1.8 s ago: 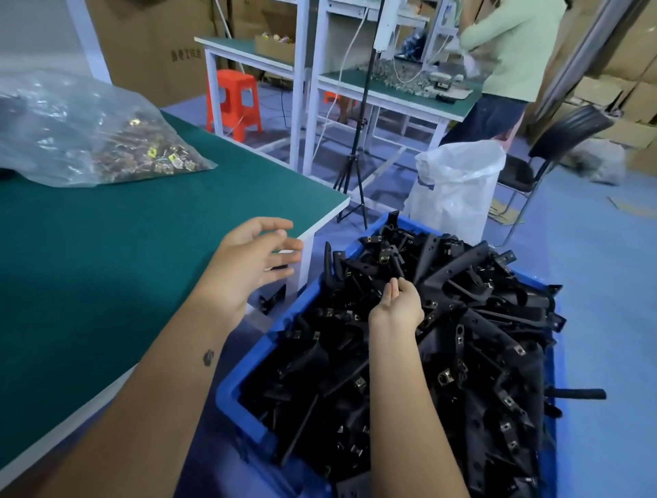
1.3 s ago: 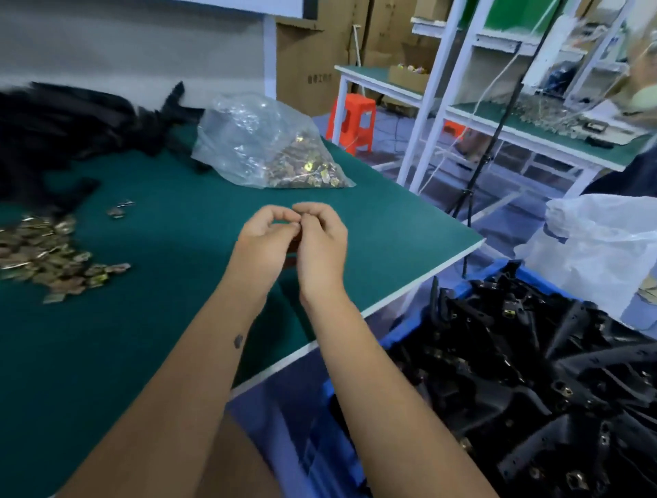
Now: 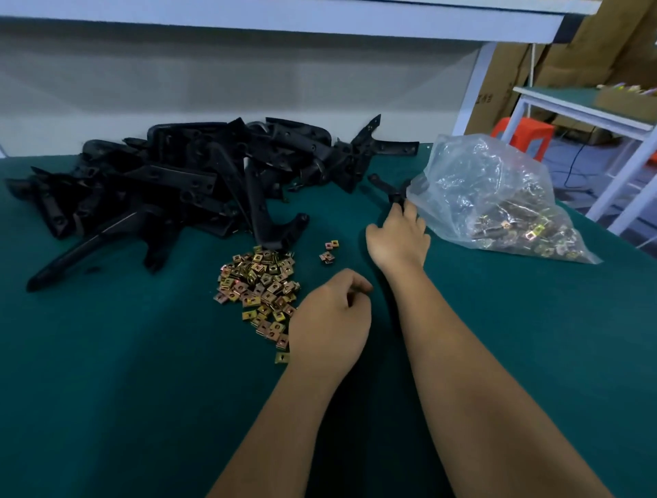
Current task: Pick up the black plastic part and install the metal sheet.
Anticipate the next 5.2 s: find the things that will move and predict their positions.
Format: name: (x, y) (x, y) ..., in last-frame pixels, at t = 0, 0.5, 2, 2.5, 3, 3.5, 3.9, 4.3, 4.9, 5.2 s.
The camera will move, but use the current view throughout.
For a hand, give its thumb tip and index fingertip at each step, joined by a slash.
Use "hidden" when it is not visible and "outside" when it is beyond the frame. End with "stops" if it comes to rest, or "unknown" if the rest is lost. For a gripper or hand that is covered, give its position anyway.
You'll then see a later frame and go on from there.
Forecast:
black plastic angled part: (392, 192) (322, 194) (204, 244) (214, 244) (216, 241) (209, 242) (221, 239) (224, 238) (233, 236) (232, 237)
small brass metal clip: hidden hidden hidden (291, 272) (279, 248) (281, 254) (285, 244) (284, 246) (291, 242) (288, 241)
left hand: (356, 295)/(371, 288) (246, 244)/(266, 239) (250, 256)/(249, 255) (253, 252)/(248, 248) (262, 251)/(253, 244) (262, 252)/(226, 246) (261, 243)/(250, 241) (266, 245)/(256, 240) (285, 252)/(265, 237) (283, 251)/(266, 237)
right hand: (378, 224)/(395, 206) (320, 216)/(321, 219) (291, 281)/(284, 282) (295, 278)/(289, 273) (287, 253)/(279, 244) (286, 257)/(281, 251) (290, 249)/(287, 244) (285, 251)/(286, 247) (290, 249)/(306, 236) (291, 247)/(306, 234)

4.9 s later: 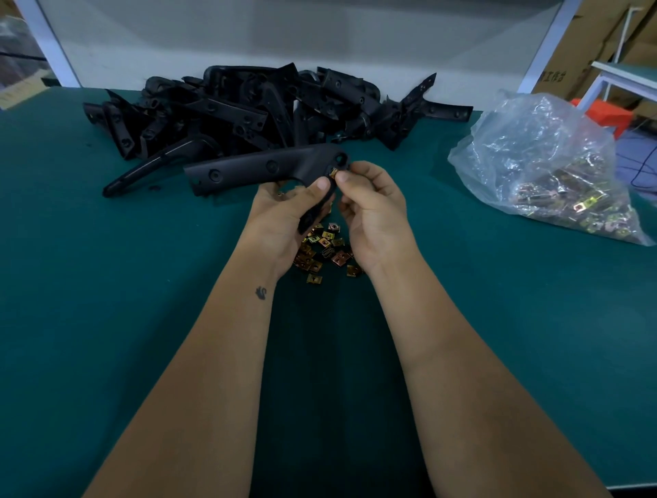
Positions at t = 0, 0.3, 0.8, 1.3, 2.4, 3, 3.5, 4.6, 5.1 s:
black plastic angled part: (279, 167) (279, 168) (280, 170) (251, 172) (247, 159) (269, 160) (276, 157) stops
small brass metal clip: (335, 174) (332, 172) (332, 175) (298, 160) (279, 134) (315, 135) (317, 134) (321, 136) (324, 138)
left hand: (328, 183)/(310, 170) (327, 181)/(311, 169) (328, 186)/(313, 175) (289, 179)/(288, 175) (279, 172)/(273, 170) (305, 181)/(289, 173) (308, 184)/(296, 170) (310, 181)/(306, 170) (311, 182)/(308, 171)
right hand: (332, 181)/(349, 169) (334, 178)/(350, 167) (333, 180)/(351, 169) (338, 205)/(326, 203) (321, 222)/(330, 220) (339, 187)/(344, 183) (338, 180)/(336, 177) (339, 183)/(336, 174) (335, 184)/(337, 175)

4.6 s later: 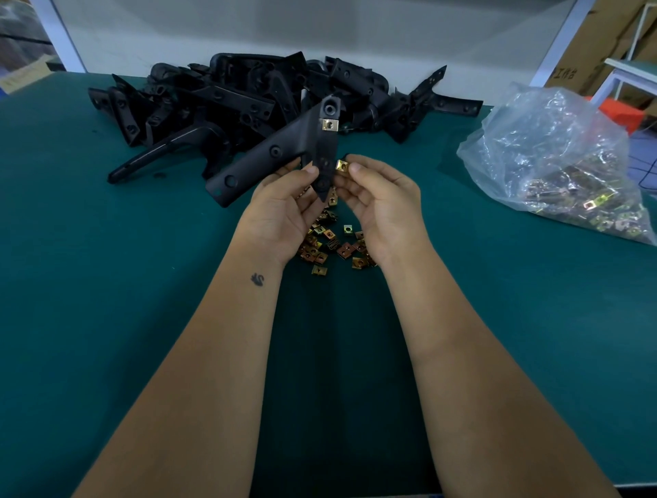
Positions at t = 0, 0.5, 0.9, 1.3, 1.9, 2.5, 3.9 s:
black plastic angled part: (285, 147) (287, 148) (293, 144) (289, 149) (291, 141) (293, 148) (358, 137)
small brass metal clip: (330, 125) (333, 127) (343, 133) (345, 146) (345, 131) (347, 140) (425, 129)
small brass metal clip: (342, 166) (338, 167) (342, 170) (337, 182) (340, 171) (333, 175) (410, 166)
left hand: (318, 171)/(313, 159) (319, 172)/(315, 161) (324, 174)/(314, 160) (322, 183)/(314, 165) (327, 175)/(312, 156) (325, 181)/(317, 164) (306, 153)/(304, 155)
right hand: (347, 174)/(344, 164) (342, 175)/(345, 165) (340, 176)/(351, 155) (336, 185)/(349, 165) (338, 175)/(357, 162) (331, 179)/(351, 166) (395, 157)/(395, 184)

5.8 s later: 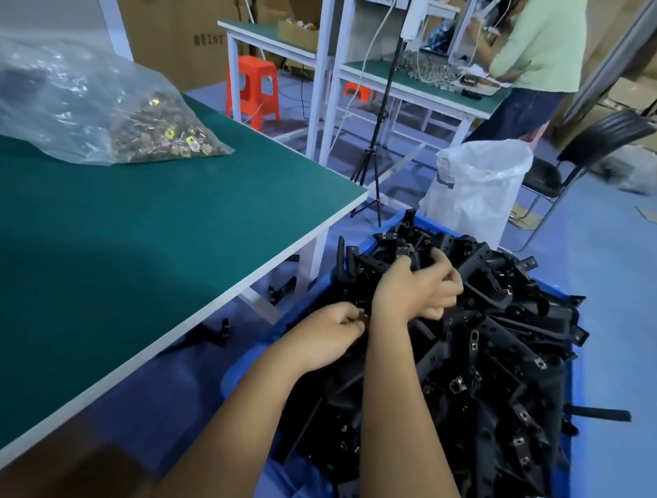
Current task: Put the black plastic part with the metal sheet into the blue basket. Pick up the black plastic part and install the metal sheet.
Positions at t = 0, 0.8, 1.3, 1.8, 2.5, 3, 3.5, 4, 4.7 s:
left hand: (363, 322)/(367, 325) outside outside outside outside outside outside outside outside
right hand: (402, 264)/(427, 251) outside outside outside outside outside outside outside outside

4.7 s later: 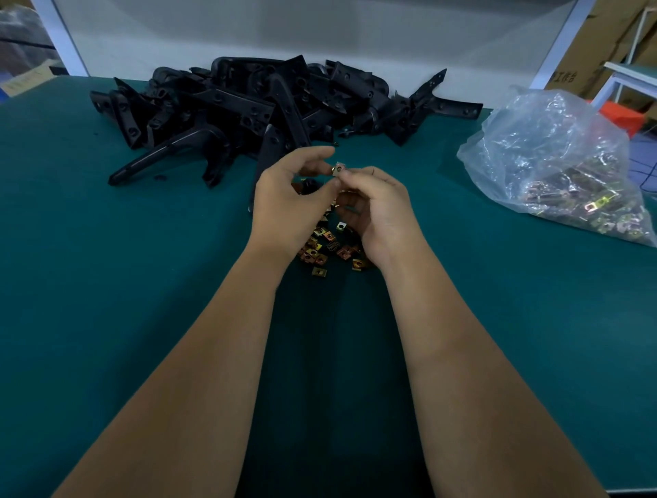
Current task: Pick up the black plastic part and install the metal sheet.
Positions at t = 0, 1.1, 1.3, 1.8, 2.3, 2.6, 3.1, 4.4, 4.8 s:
black plastic angled part: (267, 159) (267, 159) (267, 159) (267, 159) (279, 156) (263, 150) (288, 150) (271, 151) (269, 148)
small brass metal clip: (338, 169) (332, 182) (326, 181) hidden hidden hidden hidden hidden hidden
small brass metal clip: hidden hidden hidden hidden (334, 193) (340, 183) (339, 167) (320, 175) (314, 170)
left hand: (337, 181)/(334, 150) (333, 190)/(324, 145) (330, 186)/(318, 148) (272, 167)/(277, 151) (292, 186)/(266, 183) (266, 178)/(258, 169) (295, 186)/(296, 159) (303, 154)/(292, 160) (306, 154)/(293, 161)
right hand: (336, 177)/(342, 181) (340, 184)/(331, 194) (352, 204)/(342, 206) (342, 207)/(343, 202) (337, 191)/(334, 185) (343, 186)/(343, 177) (341, 175)/(341, 168) (319, 181)/(321, 176) (313, 176)/(311, 171)

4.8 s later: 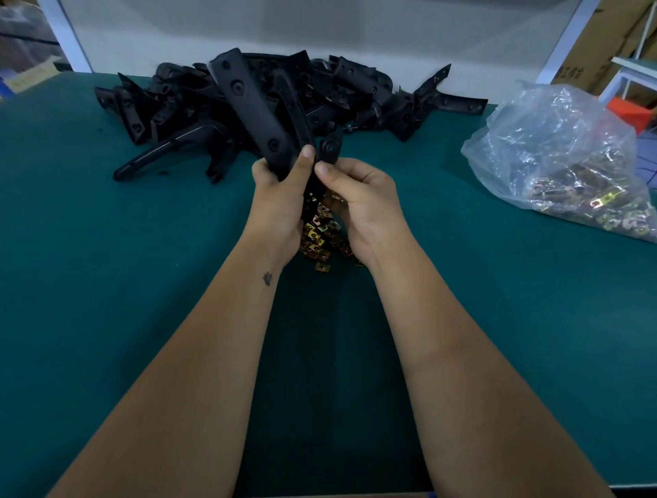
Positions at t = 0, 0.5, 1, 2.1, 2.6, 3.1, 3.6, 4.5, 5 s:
black plastic angled part: (273, 142) (227, 156) (231, 156) (256, 150) (269, 146) (275, 147) stops
small brass metal clip: (317, 165) (267, 141) (274, 139) (300, 133) (313, 134) (320, 131) stops
small brass metal clip: hidden hidden hidden (347, 200) (339, 170) (341, 172) (336, 167) stops
left hand: (310, 150)/(297, 156) (255, 146)/(268, 159) (267, 152)/(271, 153) (301, 176)/(283, 169) (313, 171)/(296, 152) (317, 168)/(303, 149) (322, 172)/(306, 146) (317, 167)/(307, 144) (318, 168)/(308, 145)
right hand: (316, 171)/(315, 167) (331, 199)/(348, 219) (341, 207)/(323, 200) (351, 202)/(349, 200) (342, 179)/(342, 160) (342, 176)/(341, 167) (337, 172)/(341, 163) (331, 174)/(329, 162) (335, 175)/(337, 162)

